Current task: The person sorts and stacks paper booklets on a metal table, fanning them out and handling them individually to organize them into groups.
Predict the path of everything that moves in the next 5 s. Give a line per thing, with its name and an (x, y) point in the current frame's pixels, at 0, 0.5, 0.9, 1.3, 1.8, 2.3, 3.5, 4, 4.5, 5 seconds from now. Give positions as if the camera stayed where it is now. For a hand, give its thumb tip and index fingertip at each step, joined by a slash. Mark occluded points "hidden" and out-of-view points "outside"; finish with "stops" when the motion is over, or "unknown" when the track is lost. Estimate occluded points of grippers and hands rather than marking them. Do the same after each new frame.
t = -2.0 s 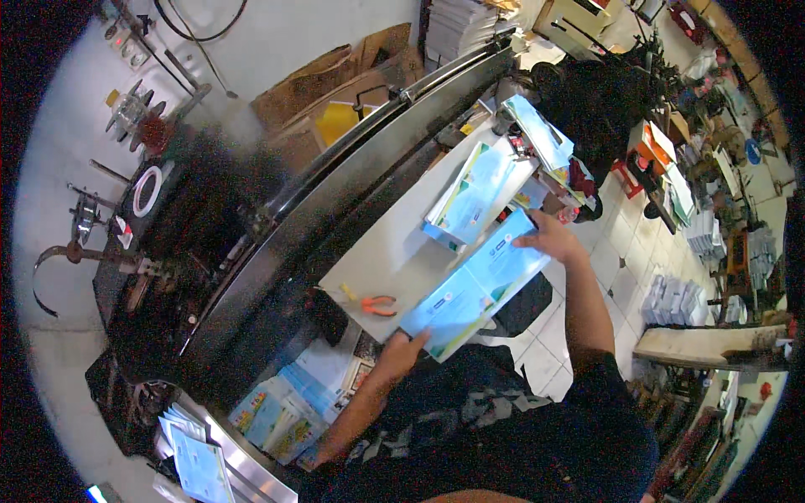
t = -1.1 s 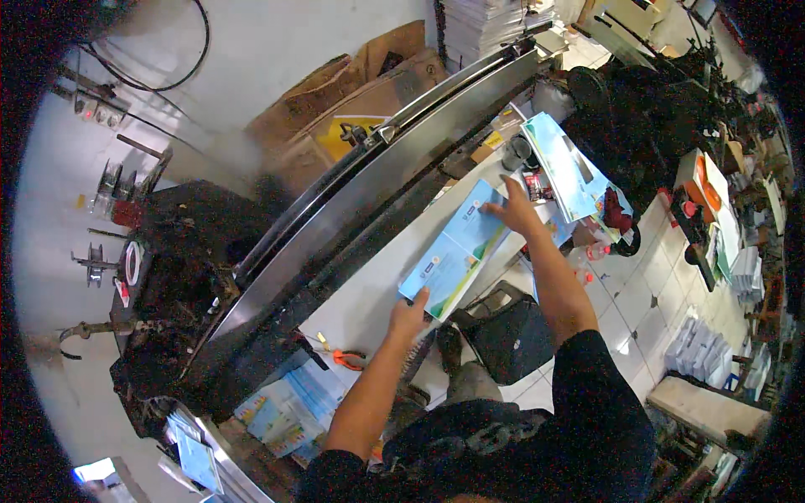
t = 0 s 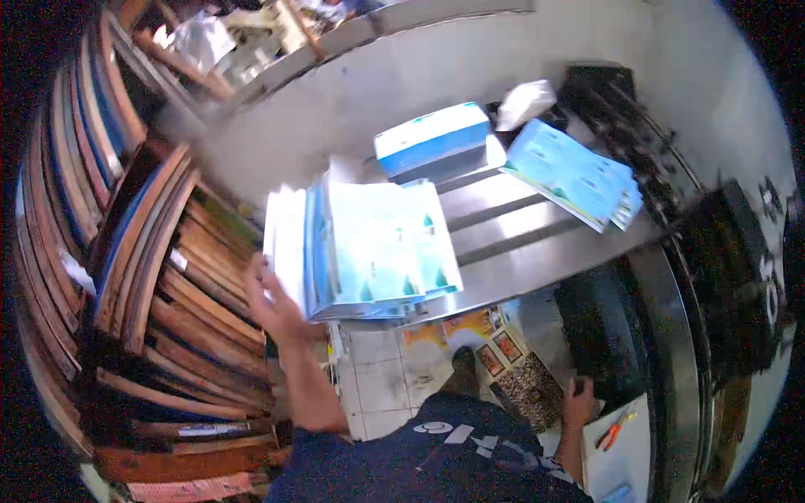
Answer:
loose bunch of blue booklets: (346, 249) (326, 237) (359, 219) (416, 178) (489, 153) (457, 161) (477, 177) (449, 160) (385, 139) (343, 128)
left hand: (274, 273)/(271, 262) (307, 245)/(322, 250) (343, 233)/(331, 233) (304, 240)/(309, 250) (436, 197)/(411, 200) (422, 180)/(426, 191) (412, 189)/(416, 181) (416, 198)/(416, 203) (342, 162)/(340, 173) (304, 146)/(304, 158)
right hand: (572, 384)/(581, 381) (350, 252)/(360, 238) (396, 230)/(392, 215) (451, 193)/(443, 181) (518, 162)/(501, 152) (491, 185)/(487, 170) (485, 183)/(478, 177) (484, 175)/(469, 178) (503, 170)/(480, 169) (516, 163)/(498, 166)

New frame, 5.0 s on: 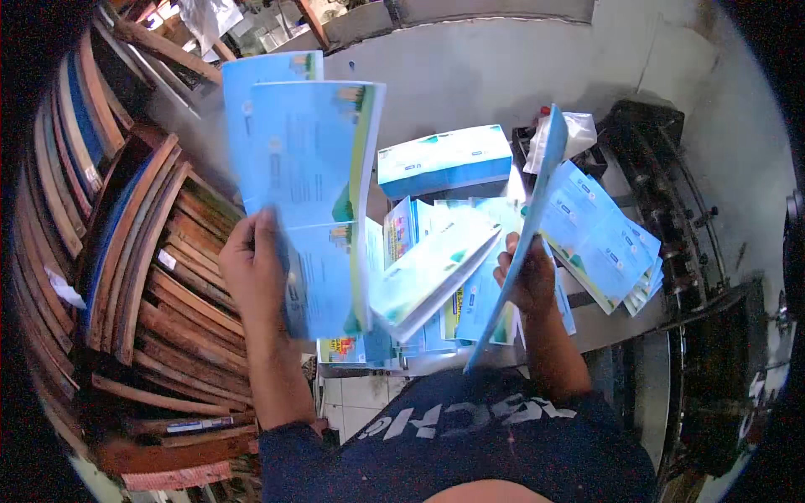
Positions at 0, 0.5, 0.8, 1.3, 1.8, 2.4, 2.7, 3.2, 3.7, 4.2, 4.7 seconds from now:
loose bunch of blue booklets: (317, 207) (531, 249) (593, 271) (498, 279) (481, 281) (418, 298) (419, 286) (468, 275) (591, 328) (592, 335) (619, 296)
left hand: (272, 221)/(275, 226) (444, 255)/(417, 219) (487, 276)/(448, 227) (475, 257)/(446, 249) (467, 272)/(445, 260) (404, 294)/(400, 286) (404, 286)/(401, 275) (437, 277)/(439, 262) (547, 342)/(541, 289) (556, 334)/(556, 302) (565, 279)/(573, 258)
right hand: (537, 238)/(515, 238) (549, 257)/(537, 234) (610, 279)/(589, 267) (518, 280)/(526, 256) (507, 292)/(513, 260) (532, 288)/(543, 266) (540, 274)/(543, 243) (514, 294)/(557, 244) (576, 335)/(595, 304) (584, 323)/(580, 304) (617, 357)/(631, 320)

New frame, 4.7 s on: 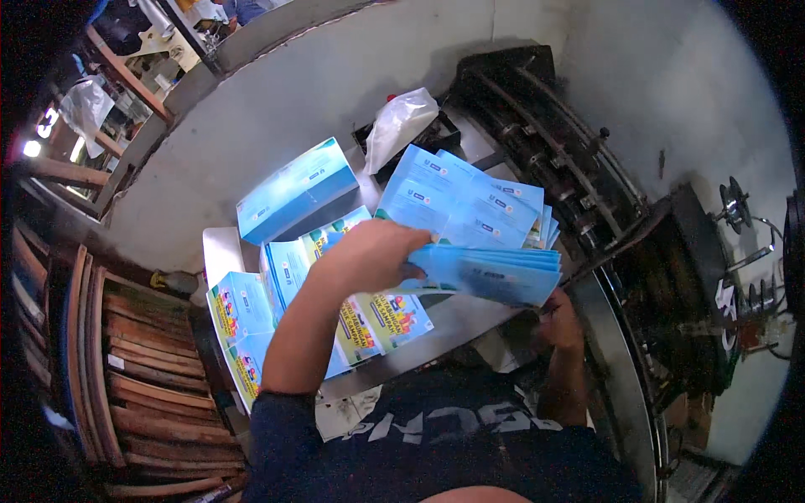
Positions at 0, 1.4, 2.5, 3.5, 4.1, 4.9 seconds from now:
loose bunch of blue booklets: (484, 270) (447, 259) stops
thick bundle of blue booklets: (377, 308) (377, 308) (352, 298) (357, 265) (363, 255) (339, 290)
small pile of blue booklets: (289, 277) (296, 309) (298, 311) (293, 312) (250, 318) (250, 318)
left hand: (415, 273)/(419, 248) (310, 321)/(280, 304) (349, 314)/(353, 307) (300, 316)/(274, 305) (228, 311)/(233, 308) (323, 306)/(320, 300)
right hand: (522, 326)/(527, 283) (421, 272)/(434, 238) (385, 284)/(399, 265) (378, 276)/(375, 262) (397, 274)/(391, 260) (365, 313)/(371, 281)

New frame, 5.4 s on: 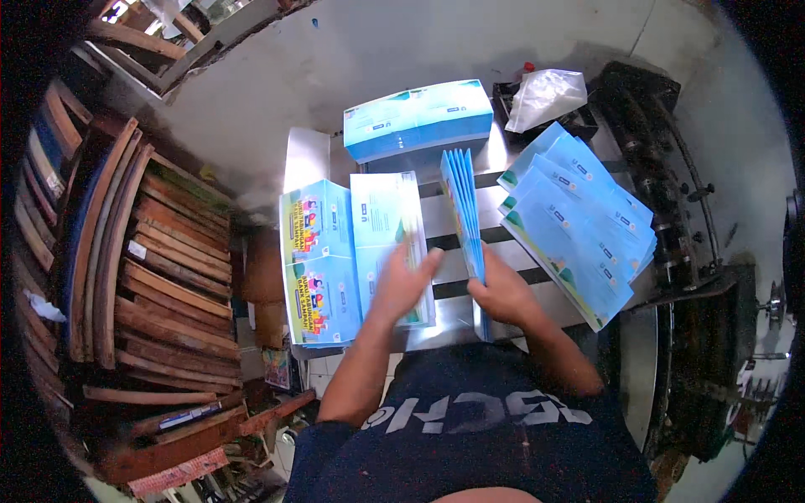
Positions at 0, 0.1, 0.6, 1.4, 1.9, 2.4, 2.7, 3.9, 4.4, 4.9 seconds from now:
thick bundle of blue booklets: (468, 233) (467, 233) (468, 233) (470, 242) (473, 237) (463, 235) (459, 239) (472, 245) (468, 240) (446, 242)
left hand: (435, 256)/(409, 234) (387, 245)/(347, 223) (372, 239)/(361, 231) (400, 227)/(384, 215) (409, 256)/(369, 230) (432, 228)/(451, 235) (327, 266)/(302, 248) (425, 251)/(435, 245) (462, 258)/(462, 247) (327, 272)/(281, 257)
right hand: (473, 278)/(470, 242) (479, 275)/(474, 239) (480, 269)/(476, 237) (473, 265)/(480, 232) (480, 264)/(489, 226) (454, 274)/(461, 224) (467, 270)/(478, 224) (496, 257)/(491, 227) (475, 267)/(475, 231) (450, 271)/(457, 224)

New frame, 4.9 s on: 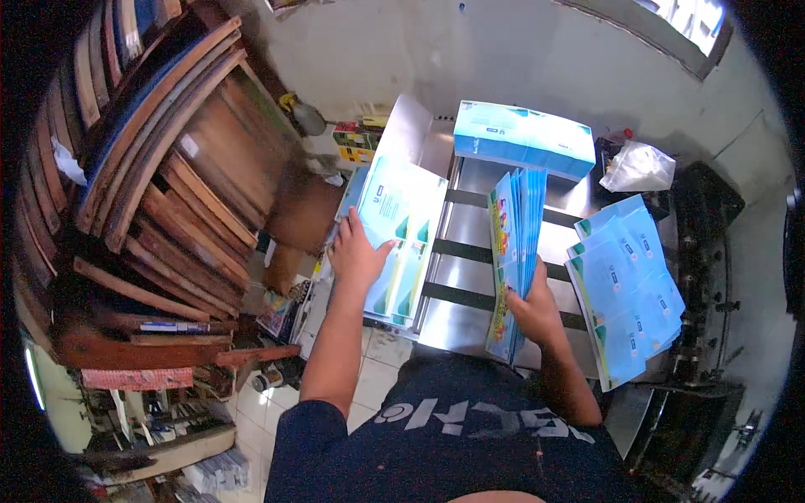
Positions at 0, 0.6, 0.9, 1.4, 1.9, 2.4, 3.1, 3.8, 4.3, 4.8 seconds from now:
thick bundle of blue booklets: (516, 262) (500, 257) (490, 254) (492, 253) (541, 271) (538, 267) (541, 270) (530, 274) (531, 272) (496, 251)
pile of blue booklets: (396, 239) (394, 242) (398, 243) (411, 245) (462, 252) (458, 252) (477, 246) hidden hidden hidden
blue booklet: hidden hidden hidden hidden (492, 229) (492, 229) (492, 229) (409, 245) (471, 246) hidden
left hand: (387, 244)/(348, 211) (398, 250)/(363, 227) (398, 231)/(360, 219) (409, 233)/(397, 223) (458, 238)/(445, 223) (436, 220)/(449, 216) (459, 221)/(467, 215) (396, 245)/(368, 206) (431, 225)/(417, 209) (491, 259)/(477, 242)
right hand: (512, 289)/(531, 249) (497, 290)/(516, 249) (489, 288)/(507, 245) (491, 287)/(511, 243) (536, 308)/(560, 272) (534, 303)/(559, 266) (519, 303)/(572, 263) (514, 302)/(568, 261) (516, 302)/(569, 262) (493, 299)/(499, 267)

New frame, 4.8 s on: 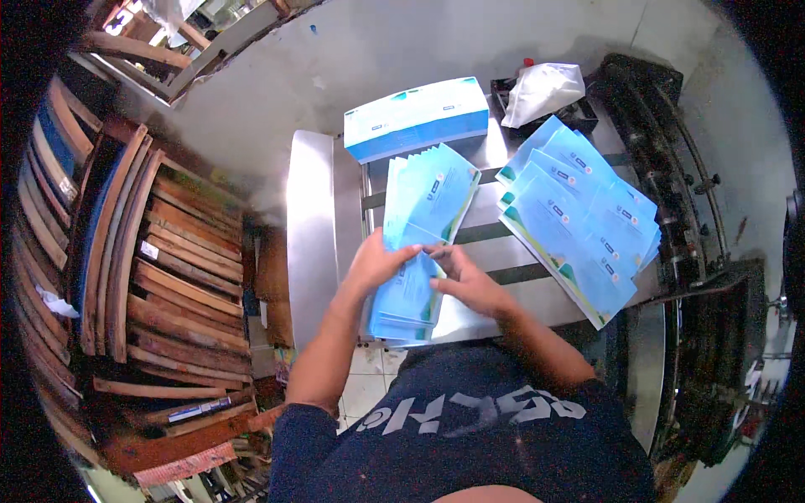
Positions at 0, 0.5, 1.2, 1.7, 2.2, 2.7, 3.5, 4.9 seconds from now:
thick bundle of blue booklets: (421, 239) (451, 317) (430, 325) (425, 319) (425, 319) (432, 312) stops
left hand: (417, 248)/(405, 237) (431, 342)/(441, 286) (327, 311)/(356, 296) (345, 321)/(357, 313) (355, 317)/(362, 317) (385, 319)/(384, 305) (391, 329)/(393, 312) (391, 324)/(391, 313)
right hand: (432, 285)/(432, 252) (539, 280)/(502, 283) (549, 310)/(521, 260) (478, 312)/(479, 303) (469, 310)/(469, 295) (467, 307)/(468, 292) (455, 308)/(460, 300) (458, 302)/(458, 292)

